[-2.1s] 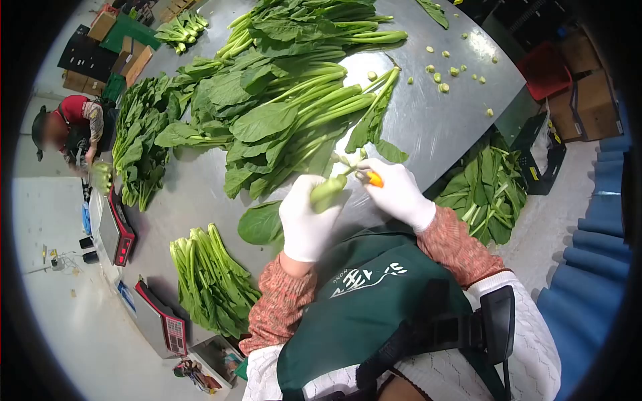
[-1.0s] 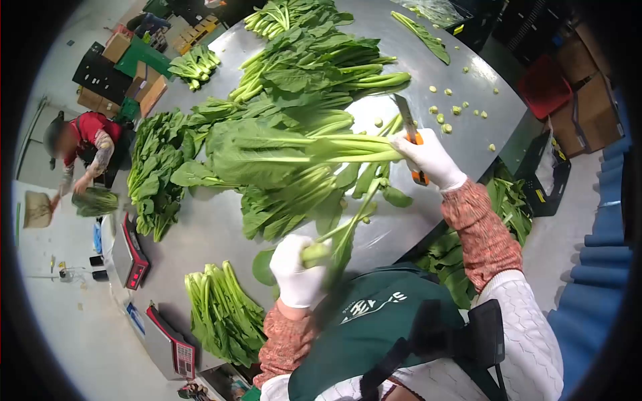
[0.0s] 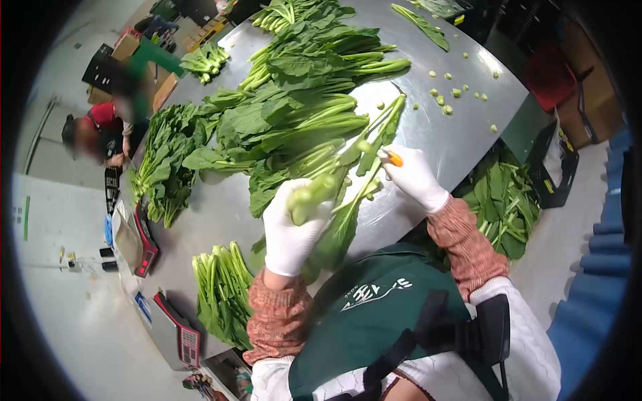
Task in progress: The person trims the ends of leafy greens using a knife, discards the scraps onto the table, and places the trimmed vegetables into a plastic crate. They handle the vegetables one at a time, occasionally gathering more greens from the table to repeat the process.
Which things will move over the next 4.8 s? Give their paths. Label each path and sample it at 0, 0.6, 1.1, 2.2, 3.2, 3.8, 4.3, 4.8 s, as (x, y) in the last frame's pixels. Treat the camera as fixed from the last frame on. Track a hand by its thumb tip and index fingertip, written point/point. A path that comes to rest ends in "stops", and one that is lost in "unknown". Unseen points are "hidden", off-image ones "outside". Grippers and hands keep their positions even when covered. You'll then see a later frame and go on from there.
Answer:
orange utility knife: (392, 158) (365, 188) (370, 180) (439, 76) (356, 127) (265, 258) (217, 274) (170, 238)
small bunch of leafy greens: (309, 206) (316, 223) (317, 229) (193, 302) (180, 347) (198, 291) hidden hidden
large bundle of trimmed greens: (225, 293) (225, 293) (225, 293) (225, 293) (225, 293) (234, 293) (225, 292) (197, 256)
left hand: (326, 199)/(312, 183) (330, 214)/(337, 187) (342, 229)/(341, 190) (184, 282)/(178, 276) (166, 324)/(157, 318) (195, 269)/(186, 268) (202, 286)/(204, 280) (172, 264)/(180, 254)
right hand: (384, 158)/(381, 152) (349, 213)/(326, 184) (349, 205)/(343, 196) (440, 80)/(441, 76) (339, 104)/(320, 109) (254, 264)/(258, 264) (208, 280)/(216, 281) (165, 251)/(177, 247)

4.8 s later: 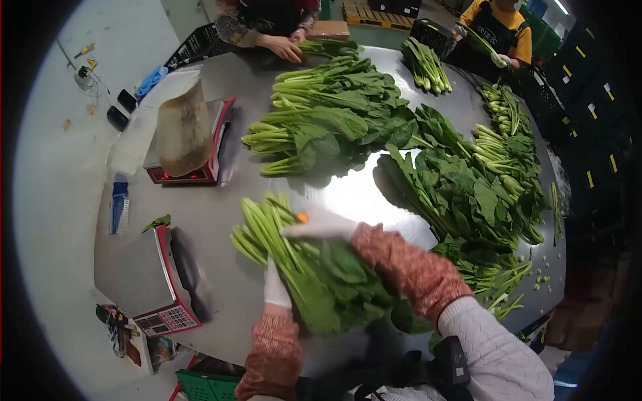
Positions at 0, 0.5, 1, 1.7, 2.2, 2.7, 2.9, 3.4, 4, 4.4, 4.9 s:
orange utility knife: (302, 218) (398, 223) (436, 303) (434, 347) (469, 323) (507, 358) (504, 372) (534, 299) (516, 292) (506, 286) (601, 135)
large bundle of trimmed greens: (311, 263) (323, 204) (326, 145) (334, 183) stops
loose broad leaves with stalks: (443, 318) (443, 318) (443, 318) (443, 318) (442, 322) (491, 340) (493, 353) (528, 354) hidden hidden hidden
narrow leaf and stalk scraps: (505, 284) (505, 284) (505, 284) (505, 284) (505, 284) (505, 284) (505, 284) (540, 285) (566, 301) stops
left hand: (271, 249)/(290, 243) (287, 219)/(296, 223) (306, 140)/(308, 143) (298, 199)/(298, 213) (367, 295)/(367, 288) (450, 304)/(442, 299) (461, 305)/(452, 300) (484, 313)/(477, 308) (514, 313)/(510, 312) (505, 307)/(499, 304) (597, 161)/(591, 158)
right hand: (284, 231)/(294, 231) (387, 220)/(387, 202) (427, 304)/(430, 288) (430, 350)/(435, 332) (456, 325)/(466, 304) (505, 358)/(510, 355) (502, 373)/(506, 369) (529, 299)/(540, 284) (533, 284)/(535, 270) (519, 263)/(523, 253) (533, 258)/(538, 247)

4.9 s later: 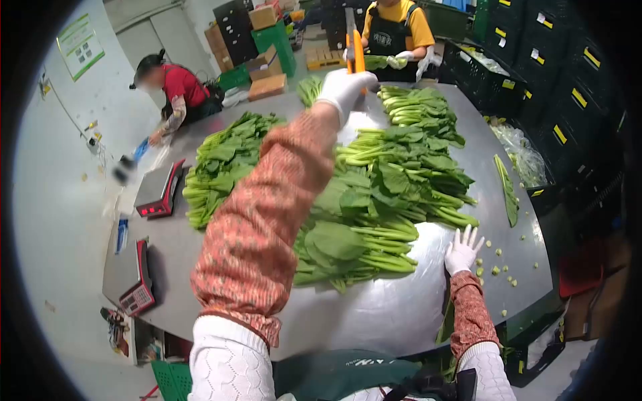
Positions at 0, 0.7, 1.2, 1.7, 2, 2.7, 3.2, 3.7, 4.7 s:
orange utility knife: (354, 48) (287, 222) (269, 251) (285, 252) (301, 248) (315, 262) (316, 265) (309, 263) (346, 285)
narrow leaf and stalk scraps: (447, 316) (459, 307) (451, 335) (443, 363) hidden hidden hidden hidden hidden
cut stem ends: (492, 269) (508, 276) (507, 299) hidden hidden hidden hidden hidden hidden
left hand: (374, 78)/(371, 83) (303, 246)/(304, 242) (288, 271)/(289, 267) (298, 272)/(299, 265) (315, 272)/(314, 266) (325, 284)/(324, 279) (326, 287)/(326, 284) (320, 290)/(318, 285) (348, 312)/(348, 302)
right hand: (451, 245)/(460, 231) (485, 245)/(495, 236) (493, 286)/(504, 279) (479, 350)/(484, 354) (483, 304)/(492, 300) (495, 261)/(509, 254) (508, 316)/(518, 314) (505, 263)/(505, 266) (426, 370)/(445, 360)

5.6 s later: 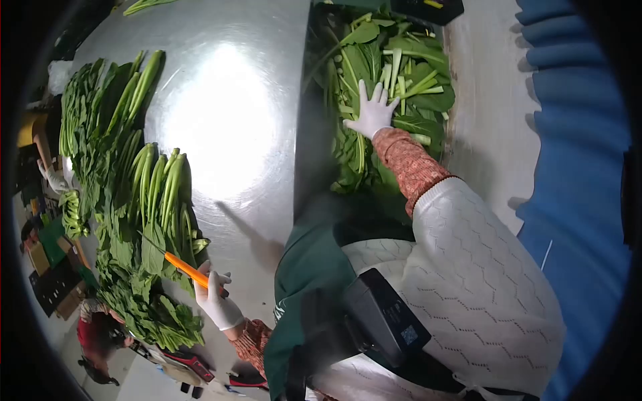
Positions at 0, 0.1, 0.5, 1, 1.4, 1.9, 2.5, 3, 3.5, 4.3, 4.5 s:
orange utility knife: (182, 267) (181, 260) (175, 254) (187, 251) (186, 262) (186, 249) (198, 226) (175, 158) (150, 151) (156, 194) (158, 184)
thick-stemmed bunch of leafy greens: hidden hidden hidden hidden hidden hidden hidden hidden (158, 214) (141, 240) (136, 239)
left hand: (212, 273)/(208, 262) (211, 266)/(206, 255) (207, 262)/(202, 252) (217, 262)/(211, 253) (213, 272)/(209, 263) (215, 260)/(213, 252) (227, 249)/(218, 238) (227, 252)/(206, 241) (232, 237)/(223, 227) (233, 245)/(224, 236) (235, 244)/(225, 234)
right hand: (350, 122)/(364, 79) (358, 128)/(360, 92) (366, 158)/(354, 146) (373, 169)/(355, 146) (347, 168)/(339, 163) (358, 142)/(360, 138) (216, 190)/(203, 163) (161, 164)/(169, 168) (149, 159)/(135, 149) (159, 223)/(151, 209) (157, 212)/(153, 198)

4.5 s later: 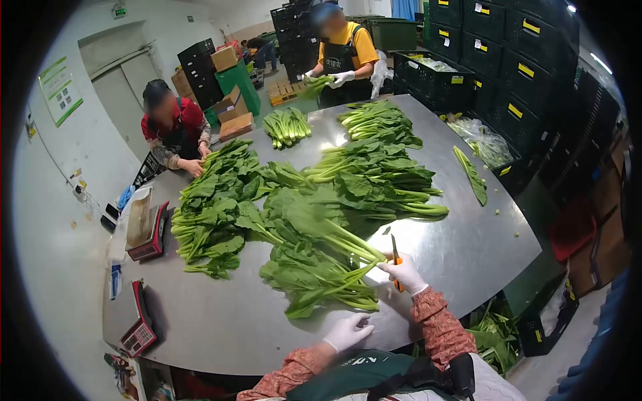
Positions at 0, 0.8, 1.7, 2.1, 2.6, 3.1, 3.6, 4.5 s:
orange utility knife: (397, 264) (406, 282) (379, 304) (372, 336) (389, 291) (379, 318) (378, 327) (368, 310)
thick-stemmed bunch of leafy greens: (326, 233) (313, 297) (343, 305) (327, 341) (276, 329) (318, 322) (322, 325) (315, 314)
left hand: (372, 328)/(368, 317) (350, 299)/(349, 278) (363, 318)/(354, 295) (334, 345)/(345, 321) (292, 326)/(291, 323) (321, 321)/(328, 307) (329, 327)/(332, 318) (320, 317)/(327, 300)
right hand: (378, 266)/(380, 257) (390, 278)/(385, 276) (361, 312)/(362, 299) (360, 339)/(354, 333) (374, 287)/(373, 289) (361, 310)/(358, 304) (363, 322)/(358, 314) (344, 312)/(346, 298)

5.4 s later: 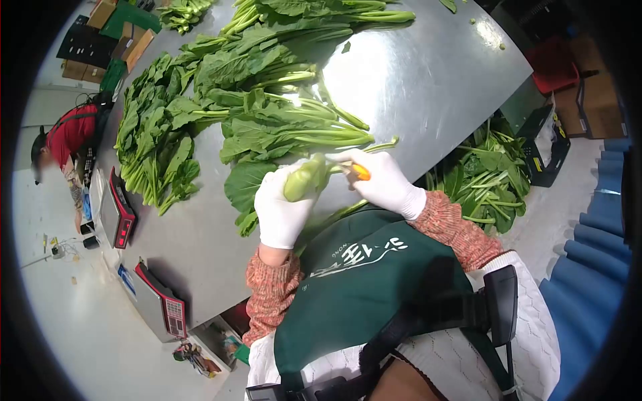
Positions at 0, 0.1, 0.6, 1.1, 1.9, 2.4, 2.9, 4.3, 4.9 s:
orange utility knife: (357, 170) (350, 170) (366, 168) (381, 117) (347, 160) (368, 137) (373, 144) (364, 142) (330, 115)
thick-stemmed bunch of leafy greens: (304, 182) (306, 183) (280, 190) (262, 199) (282, 186) (227, 202) (194, 207) (169, 181) (167, 177)
left hand: (309, 184)/(301, 166) (313, 185)/(306, 167) (287, 191)/(282, 175) (272, 198)/(261, 183) (302, 182)/(288, 158) (143, 247)/(138, 205) (130, 246)/(131, 228) (132, 206)/(153, 206) (177, 198)/(182, 190)
right hand: (348, 171)/(337, 157) (347, 173)/(334, 157) (352, 173)/(354, 175) (360, 129)/(362, 122) (342, 150)/(327, 130) (359, 143)/(349, 135) (365, 154)/(351, 142) (353, 149)/(346, 144) (325, 121)/(329, 108)

